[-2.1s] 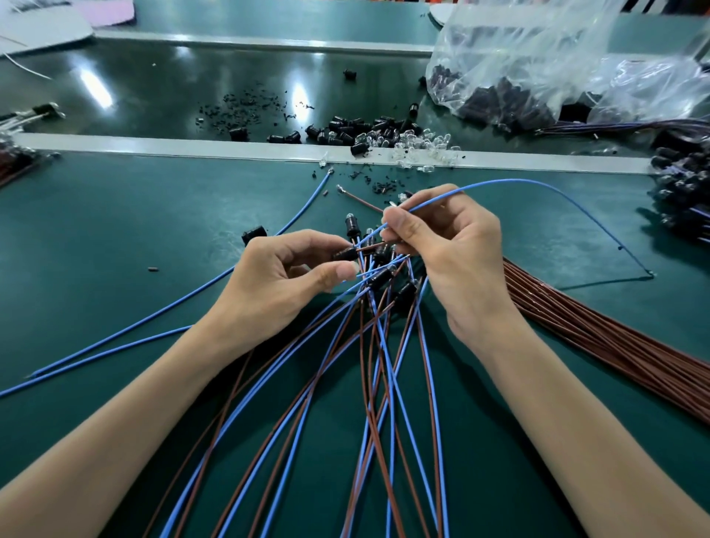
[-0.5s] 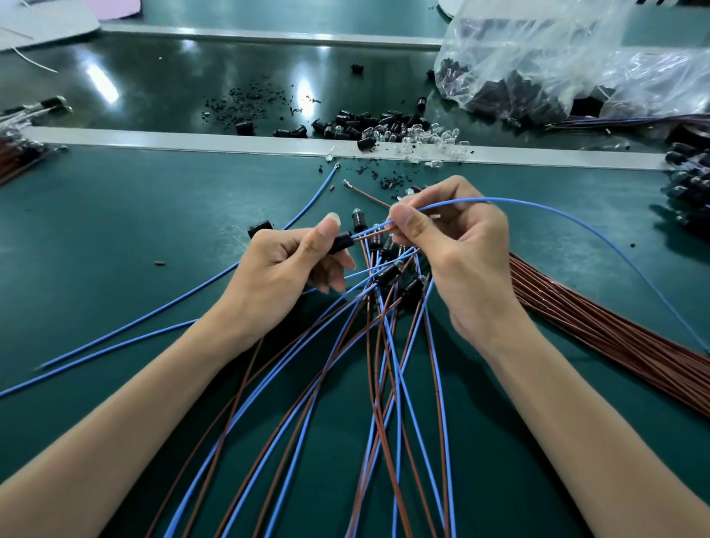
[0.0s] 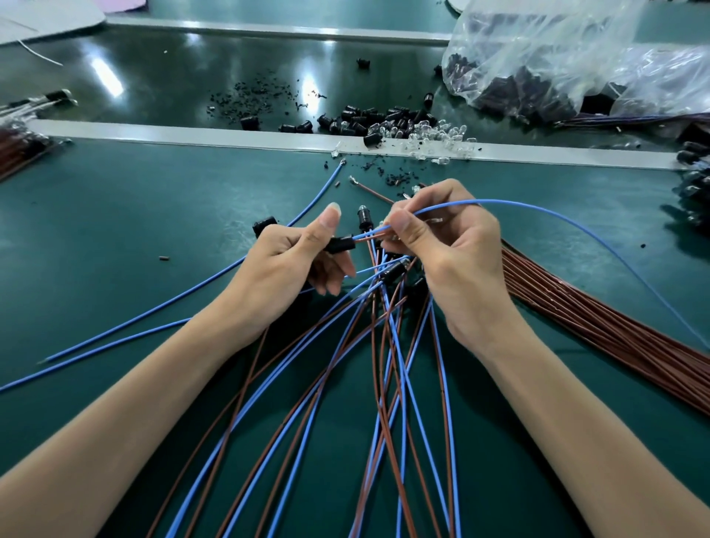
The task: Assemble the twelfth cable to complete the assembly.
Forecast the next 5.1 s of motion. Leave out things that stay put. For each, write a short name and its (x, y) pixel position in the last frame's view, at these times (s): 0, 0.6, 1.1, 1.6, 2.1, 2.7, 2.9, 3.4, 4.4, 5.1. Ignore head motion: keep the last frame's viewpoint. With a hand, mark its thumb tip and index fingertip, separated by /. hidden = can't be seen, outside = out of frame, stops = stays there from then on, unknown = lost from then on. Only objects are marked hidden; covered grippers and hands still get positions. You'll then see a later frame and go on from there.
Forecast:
black cylindrical lamp housing: (341, 244) (361, 233) (370, 241) (372, 263) (363, 247) (348, 240) (363, 249) (353, 241) (339, 239) (325, 249)
blue wire with metal terminal: (549, 212) (563, 211) (544, 193) (556, 219) (549, 207) (520, 190) (413, 216) (307, 261) (187, 299) (171, 303)
brown wire with metal terminal: (257, 355) (258, 355) (262, 353) (277, 356) (274, 352) (212, 387) (179, 443) hidden hidden hidden
left hand: (336, 206)/(357, 273) (367, 251)/(362, 236) (373, 250)/(372, 245) (383, 275)/(376, 266) (365, 255)/(362, 242) (354, 246)/(352, 231) (369, 256)/(369, 239) (357, 246)/(358, 230) (359, 237)/(364, 225) (367, 236)/(364, 246)
right hand: (385, 213)/(405, 215) (394, 200)/(416, 207) (433, 179)/(420, 200) (365, 243)/(377, 252) (425, 181)/(432, 200) (416, 188)/(407, 215) (372, 221)/(375, 232) (452, 176)/(420, 190) (366, 151)/(368, 209) (421, 161)/(415, 162)

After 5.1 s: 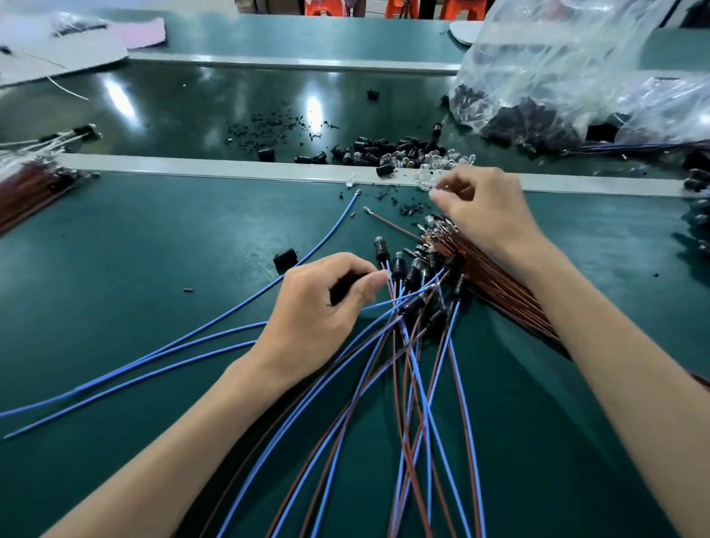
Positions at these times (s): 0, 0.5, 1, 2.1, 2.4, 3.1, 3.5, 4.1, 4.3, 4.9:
black cylindrical lamp housing: (346, 284) (367, 292) (370, 289) (348, 293) (346, 293) (353, 300) (346, 297) hidden hidden hidden
brown wire with metal terminal: hidden hidden hidden (190, 512) (186, 515) (182, 528) (189, 512) (182, 509) hidden hidden
small clear LED bulb: (435, 191) (391, 280) (393, 283) (393, 280) (399, 281) (397, 287) (395, 289) (393, 292) stops
left hand: (388, 272)/(383, 280) (390, 294)/(387, 254) (384, 294)/(387, 263) (390, 284)/(394, 290) (392, 284)/(392, 293) (401, 293)/(388, 257) (395, 293)/(374, 261) (396, 301)/(381, 265) (392, 297)/(379, 259) (385, 289)/(375, 254)
right hand: (434, 193)/(428, 194) (383, 289)/(386, 271) (399, 275)/(397, 273) (397, 284)/(394, 276) (405, 278)/(401, 263) (402, 285)/(404, 280) (409, 277)/(395, 260) (399, 297)/(396, 281) (400, 294)/(400, 271) (406, 279)/(400, 276)

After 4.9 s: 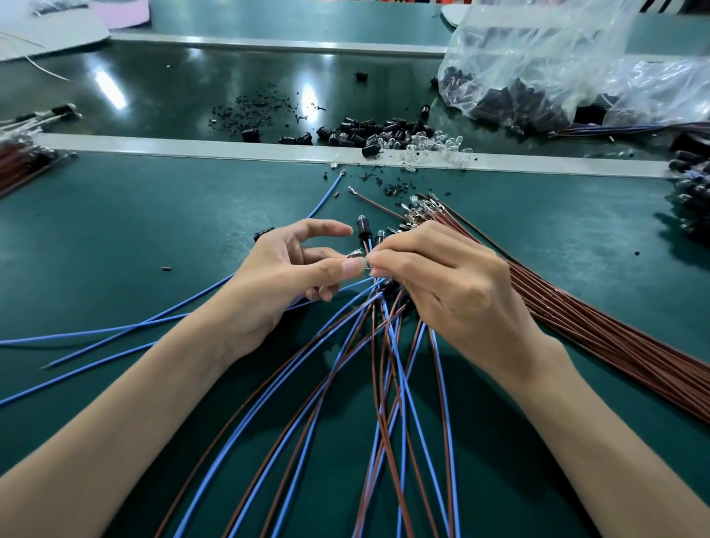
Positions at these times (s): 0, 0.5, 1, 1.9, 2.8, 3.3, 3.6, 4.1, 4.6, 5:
black cylindrical lamp housing: hidden hidden hidden hidden (331, 287) (332, 298) (339, 287) (350, 271) (377, 261) (366, 260)
blue wire with metal terminal: (172, 318) (172, 319) (174, 324) (184, 327) (179, 342) (187, 345) (197, 338) (209, 333) (131, 348) (103, 344)
brown wire with metal terminal: hidden hidden hidden hidden (233, 405) (235, 409) (249, 389) (238, 379) (236, 372) (208, 365)
small clear LED bulb: (368, 264) (367, 268) (369, 263) (372, 255) (372, 248) (372, 259) (382, 253) (400, 243) (397, 246) (388, 247)
left hand: (362, 264)/(354, 231) (360, 268)/(357, 235) (361, 262)/(348, 231) (368, 261)/(374, 262) (363, 256)/(373, 256) (368, 265)/(373, 275) (374, 268)/(388, 251) (343, 279)/(334, 298) (372, 269)/(369, 294) (356, 265)/(357, 288)
right hand: (385, 255)/(378, 252) (381, 257)/(376, 257) (384, 252)/(373, 248) (372, 259)/(377, 247) (369, 261)/(378, 235) (368, 269)/(375, 248) (375, 254)/(379, 237) (398, 250)/(406, 229) (393, 256)/(402, 235) (384, 256)/(392, 236)

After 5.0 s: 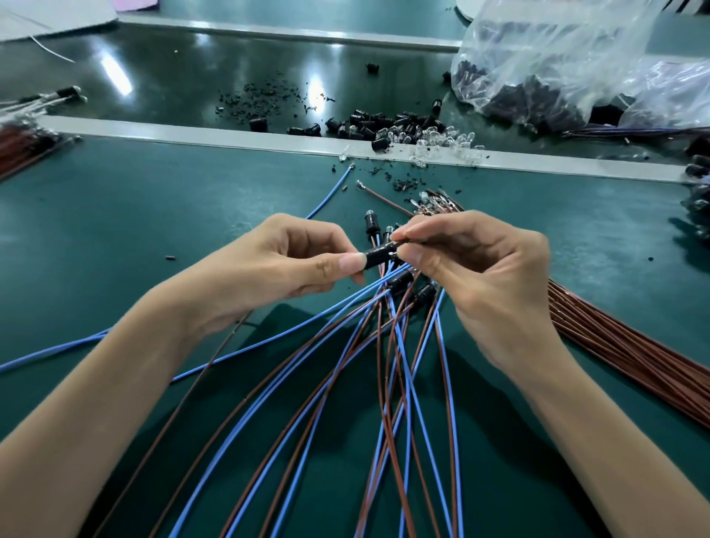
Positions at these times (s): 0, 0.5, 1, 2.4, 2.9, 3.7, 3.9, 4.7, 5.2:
black cylindrical lamp housing: (377, 256) (376, 255) (370, 280) (393, 280) (397, 298) (396, 289) (396, 287) (350, 260) (346, 261)
blue wire with metal terminal: (105, 334) (149, 316) (139, 321) (208, 311) (206, 317) (200, 313) (200, 311) (209, 293) (213, 283)
brown wire with metal terminal: (213, 358) (211, 360) (212, 363) hidden hidden hidden hidden (172, 429) (182, 401)
small clear LED bulb: (401, 243) (408, 241) hidden hidden hidden hidden hidden hidden (430, 249)
left hand: (367, 261)/(367, 285) (374, 247)/(381, 270) (374, 261)/(373, 307) (388, 268)/(371, 314) (392, 281)/(377, 323) (390, 282)/(365, 322) (383, 278)/(369, 317) (373, 266)/(356, 256) (364, 266)/(350, 255)
right hand: (396, 252)/(406, 232) (405, 246)/(415, 225) (395, 272)/(400, 252) (399, 282)/(407, 262) (367, 318)/(366, 276) (389, 298)/(384, 291) (382, 301)/(376, 272) (430, 254)/(421, 246) (426, 261)/(426, 243)

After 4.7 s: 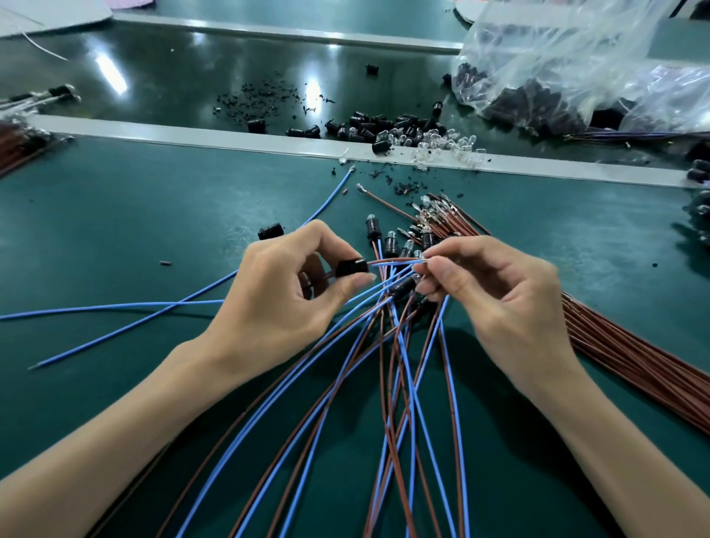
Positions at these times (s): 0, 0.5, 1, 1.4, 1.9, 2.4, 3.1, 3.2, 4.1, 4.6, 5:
black cylindrical lamp housing: (352, 267) (348, 268) (343, 268) (349, 276) (354, 279) (380, 284) (373, 294) (376, 292) (401, 308) (415, 260) (424, 228)
blue wire with metal terminal: (205, 303) (211, 291) (202, 294) (174, 303) (162, 307) (176, 331) (189, 314) (191, 315) (161, 333) (143, 338) (308, 411)
brown wire with metal terminal: (166, 447) (177, 416) (186, 389) (193, 370) (203, 365) hidden hidden hidden (223, 381) (222, 379) (351, 431)
small clear LED bulb: hidden (435, 256) (430, 265) (428, 262) (427, 266) (413, 277) (410, 283) (414, 282) (427, 307) (429, 254) (430, 218)
left hand: (375, 274)/(359, 264) (366, 273)/(352, 262) (368, 278)/(359, 258) (358, 282)/(350, 295) (359, 287)/(353, 291) (386, 296)/(379, 300) (379, 303)/(376, 306) (383, 299)/(380, 301) (386, 302)/(370, 335) (376, 296)/(359, 336) (421, 317)/(404, 355)
right hand: (434, 262)/(426, 253) (430, 269)/(430, 251) (425, 270)/(426, 259) (422, 272)/(421, 248) (422, 271)/(418, 257) (406, 280)/(401, 270) (396, 290)/(390, 282) (397, 286)/(392, 278) (372, 318)/(368, 298) (384, 308)/(387, 302) (405, 235)/(414, 216)

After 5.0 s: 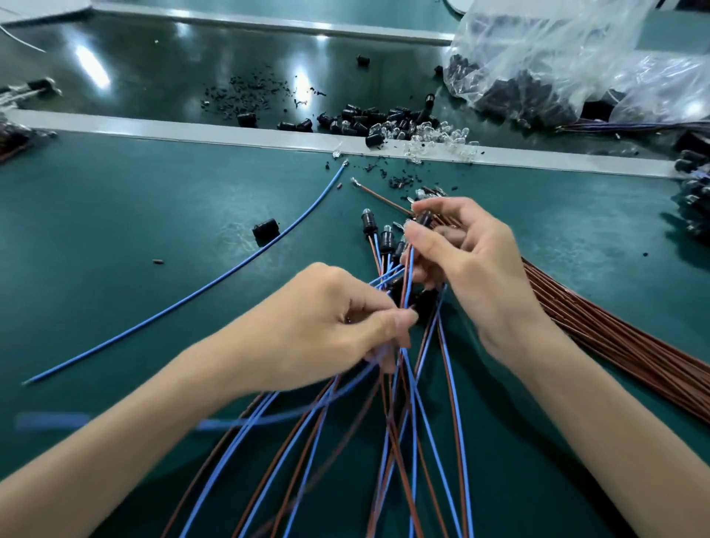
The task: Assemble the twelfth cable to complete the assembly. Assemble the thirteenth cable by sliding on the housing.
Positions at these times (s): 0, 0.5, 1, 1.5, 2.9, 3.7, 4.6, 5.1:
blue wire with metal terminal: (311, 407) (360, 397) stops
brown wire with metal terminal: (355, 425) (355, 403) stops
black cylindrical lamp housing: (265, 232) (264, 224) (365, 237) (382, 231) (411, 250) (408, 249) (363, 221) (391, 293)
blue wire with metal terminal: (209, 285) (209, 285) (209, 285) (297, 217) (367, 312) (362, 304) (408, 285) (406, 247)
left hand: (422, 310)/(406, 348) (274, 224)/(260, 217) (366, 251)/(364, 237) (306, 214)/(283, 218) (384, 241)/(389, 205) (399, 239)/(404, 200) (353, 204)/(384, 220) (390, 269)/(397, 292)
right hand: (403, 228)/(412, 209) (351, 222)/(357, 187) (362, 238)/(362, 221) (376, 238)/(372, 226) (394, 210)/(374, 218) (398, 212)/(384, 230) (474, 176)/(463, 198) (516, 162)/(499, 166)

